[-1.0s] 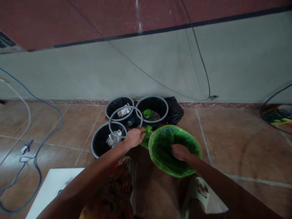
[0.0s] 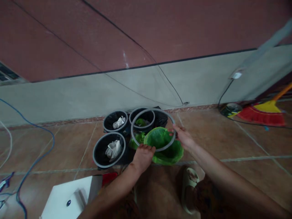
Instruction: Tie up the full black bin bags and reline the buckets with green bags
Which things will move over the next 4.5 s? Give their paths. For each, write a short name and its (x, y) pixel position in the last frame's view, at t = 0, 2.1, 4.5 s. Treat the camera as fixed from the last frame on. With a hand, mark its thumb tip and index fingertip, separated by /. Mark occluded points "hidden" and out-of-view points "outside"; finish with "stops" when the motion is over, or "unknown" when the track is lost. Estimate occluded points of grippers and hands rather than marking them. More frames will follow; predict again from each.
grey plastic bin ring: (153, 130) (162, 155) (160, 147)
left hand: (150, 152)/(153, 153) (149, 142)/(149, 146) (148, 140)/(145, 143)
right hand: (171, 125)/(171, 129) (180, 142)/(181, 142) (171, 132)/(171, 138)

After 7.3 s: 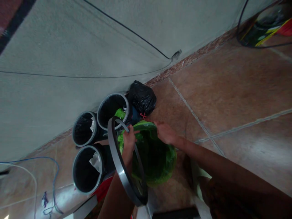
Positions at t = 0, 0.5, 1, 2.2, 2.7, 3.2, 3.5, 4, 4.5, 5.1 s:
grey plastic bin ring: hidden (95, 201) (151, 176) (140, 197) (101, 212) (108, 201) (109, 190) (116, 181) (130, 170) (95, 196)
blue bucket with green liner: (150, 152) (147, 151) (152, 152) (151, 147) (148, 148) (147, 148) (147, 147) (147, 147) (147, 147) (147, 149)
right hand: (158, 131)/(152, 126) (155, 125)/(154, 115) (139, 125)/(137, 125) (164, 169)/(166, 174) (157, 164)/(159, 158) (155, 147)/(153, 146) (158, 146)/(155, 147) (173, 125)/(172, 128) (164, 126)/(163, 130) (174, 118)/(170, 122)

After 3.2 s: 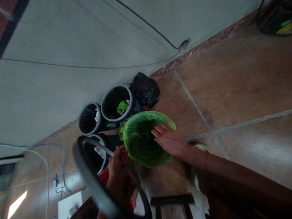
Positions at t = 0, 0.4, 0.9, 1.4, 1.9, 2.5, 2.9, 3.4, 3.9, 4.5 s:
grey plastic bin ring: (112, 181) (113, 173) (119, 165) (132, 157) (100, 176) (149, 141) (149, 141) (150, 140) (150, 140) (150, 145)
left hand: (122, 144)/(127, 146) (142, 132)/(146, 133) (151, 126)/(157, 127) (160, 124)/(164, 125) (139, 133)/(141, 136) (124, 141)/(124, 140) (125, 143)/(126, 142) (126, 141)/(126, 140) (126, 142)/(129, 141) (127, 131)/(122, 125)
right hand: (157, 138)/(155, 136) (159, 137)/(157, 138) (175, 117)/(174, 120) (167, 118)/(166, 122) (177, 109)/(173, 113) (165, 124)/(163, 118) (165, 124)/(165, 122) (165, 123)/(165, 122) (165, 123)/(166, 122) (172, 140)/(179, 146)

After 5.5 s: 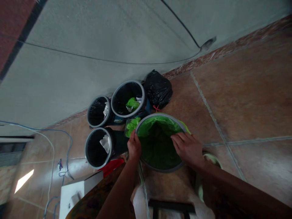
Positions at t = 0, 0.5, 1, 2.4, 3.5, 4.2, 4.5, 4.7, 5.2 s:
grey plastic bin ring: (162, 142) (163, 144) (161, 144) (160, 143) (190, 66) (182, 72) stops
blue bucket with green liner: (162, 142) (163, 144) (161, 144) (160, 143) (188, 73) (181, 78) (182, 80) stops
left hand: (136, 134)/(137, 130) (138, 131)/(137, 124) (144, 147)/(139, 143) (151, 137)/(148, 130) (170, 80)/(169, 80) (160, 86)/(160, 87) (142, 109)/(147, 111) (129, 116)/(134, 117) (129, 113)/(129, 114)
right hand: (174, 138)/(172, 138) (180, 129)/(179, 122) (178, 136)/(180, 134) (180, 138)/(181, 131) (212, 66)/(212, 66) (203, 75)/(205, 74) (199, 94)/(196, 97) (171, 108)/(170, 111) unknown

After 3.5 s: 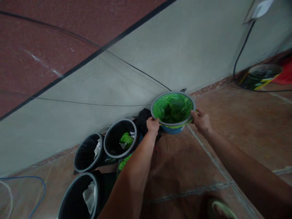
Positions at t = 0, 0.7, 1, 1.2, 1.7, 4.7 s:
grey plastic bin ring: (173, 108) (168, 113) stops
blue bucket with green liner: (173, 113) (168, 117) stops
black-lined bucket with green rubbish: (121, 139) (121, 139) (121, 139) (121, 139) (121, 140) (136, 200)
left hand: (159, 119)/(158, 119) (151, 125)/(151, 125) (135, 148)/(140, 149) (122, 156)/(128, 157) (123, 152)/(123, 152) (116, 205)/(117, 198)
right hand: (189, 110)/(189, 108) (184, 117)/(186, 115) (185, 132)/(184, 134) (164, 146)/(164, 148) unknown

